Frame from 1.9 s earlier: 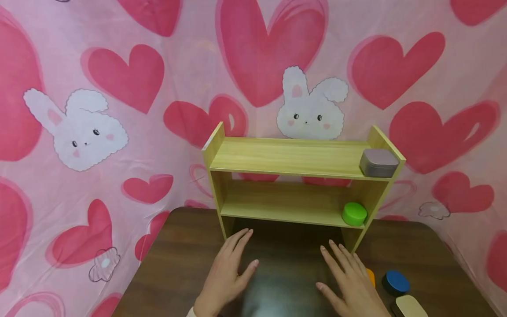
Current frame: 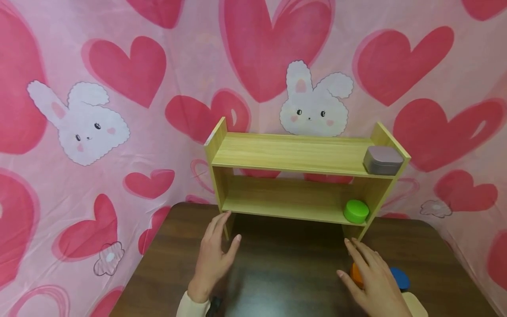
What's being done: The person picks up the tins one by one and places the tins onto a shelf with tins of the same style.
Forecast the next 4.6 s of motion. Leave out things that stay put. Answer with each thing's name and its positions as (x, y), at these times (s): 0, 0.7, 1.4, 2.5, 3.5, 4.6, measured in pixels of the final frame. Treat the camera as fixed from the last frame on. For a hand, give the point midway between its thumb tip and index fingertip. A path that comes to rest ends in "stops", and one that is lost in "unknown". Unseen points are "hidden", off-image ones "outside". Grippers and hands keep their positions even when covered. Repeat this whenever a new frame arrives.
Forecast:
left hand: (235, 225) (232, 221) (227, 216) (222, 212) (221, 207) (223, 202)
right hand: (341, 259) (350, 257) (363, 256) (381, 255) (391, 255) (390, 263)

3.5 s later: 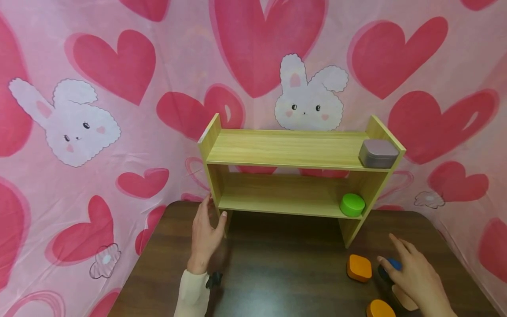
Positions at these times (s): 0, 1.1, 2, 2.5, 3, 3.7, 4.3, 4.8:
round blue tin: (389, 269) (389, 269) (389, 269) (386, 266) (384, 266) (385, 261) (387, 255) (383, 250)
right hand: (387, 248) (386, 255) (386, 263) (390, 271) (391, 272) (393, 264) (393, 258) (390, 252)

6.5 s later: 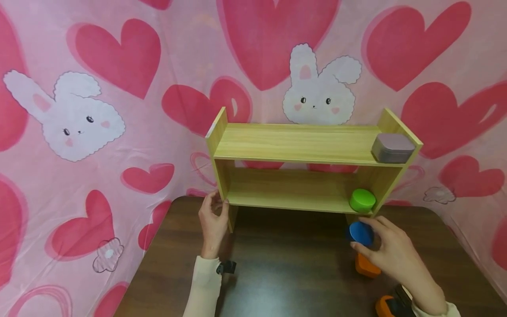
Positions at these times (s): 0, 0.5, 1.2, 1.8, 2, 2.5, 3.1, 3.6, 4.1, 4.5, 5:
round blue tin: (360, 234) (348, 234) (338, 221) (331, 211) (328, 208) (320, 204) (308, 196) (305, 194) (303, 194) (299, 194) (298, 195)
right hand: (356, 237) (344, 234) (337, 221) (330, 210) (327, 208) (319, 203) (306, 196) (303, 194) (301, 193) (297, 193) (295, 195)

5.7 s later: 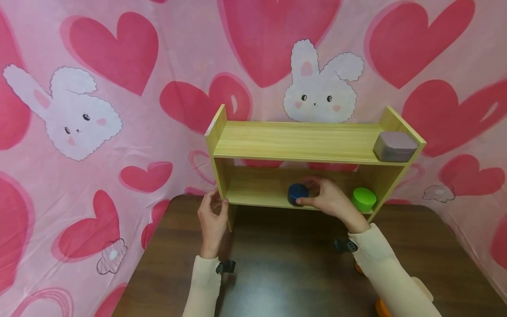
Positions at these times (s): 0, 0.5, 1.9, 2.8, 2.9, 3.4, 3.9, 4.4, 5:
right hand: (300, 192) (307, 190) (335, 197) (354, 211) (359, 213) (375, 223) (382, 235) (383, 249) (383, 267)

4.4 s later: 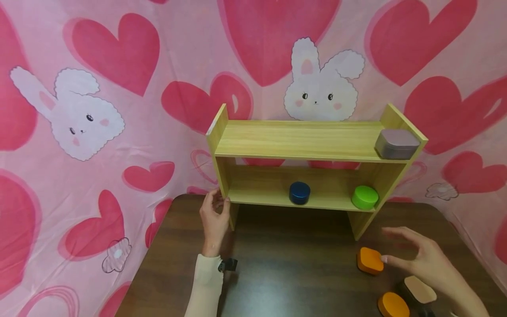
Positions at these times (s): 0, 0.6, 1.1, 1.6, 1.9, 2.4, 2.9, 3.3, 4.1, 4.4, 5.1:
round orange tin: (393, 306) (393, 306) (393, 306) (393, 306) (393, 306) (393, 306) (393, 306) (393, 306) (391, 301) (389, 298) (375, 282)
right hand: (385, 246) (385, 264) (384, 281) (387, 293) (391, 297) (392, 301) (389, 304) (392, 306) (393, 305) (391, 300) (376, 286)

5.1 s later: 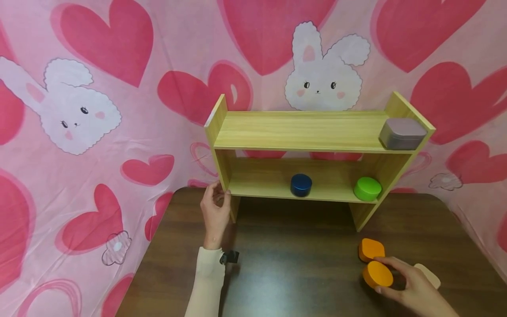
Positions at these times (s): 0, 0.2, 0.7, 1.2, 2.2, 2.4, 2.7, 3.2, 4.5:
round orange tin: (378, 276) (374, 270) (368, 265) (356, 257) (334, 248) (332, 246) (326, 240) (321, 237) (303, 228)
right hand: (377, 278) (374, 274) (368, 267) (353, 258) (332, 250) (328, 249) (322, 244) (316, 239) (300, 229)

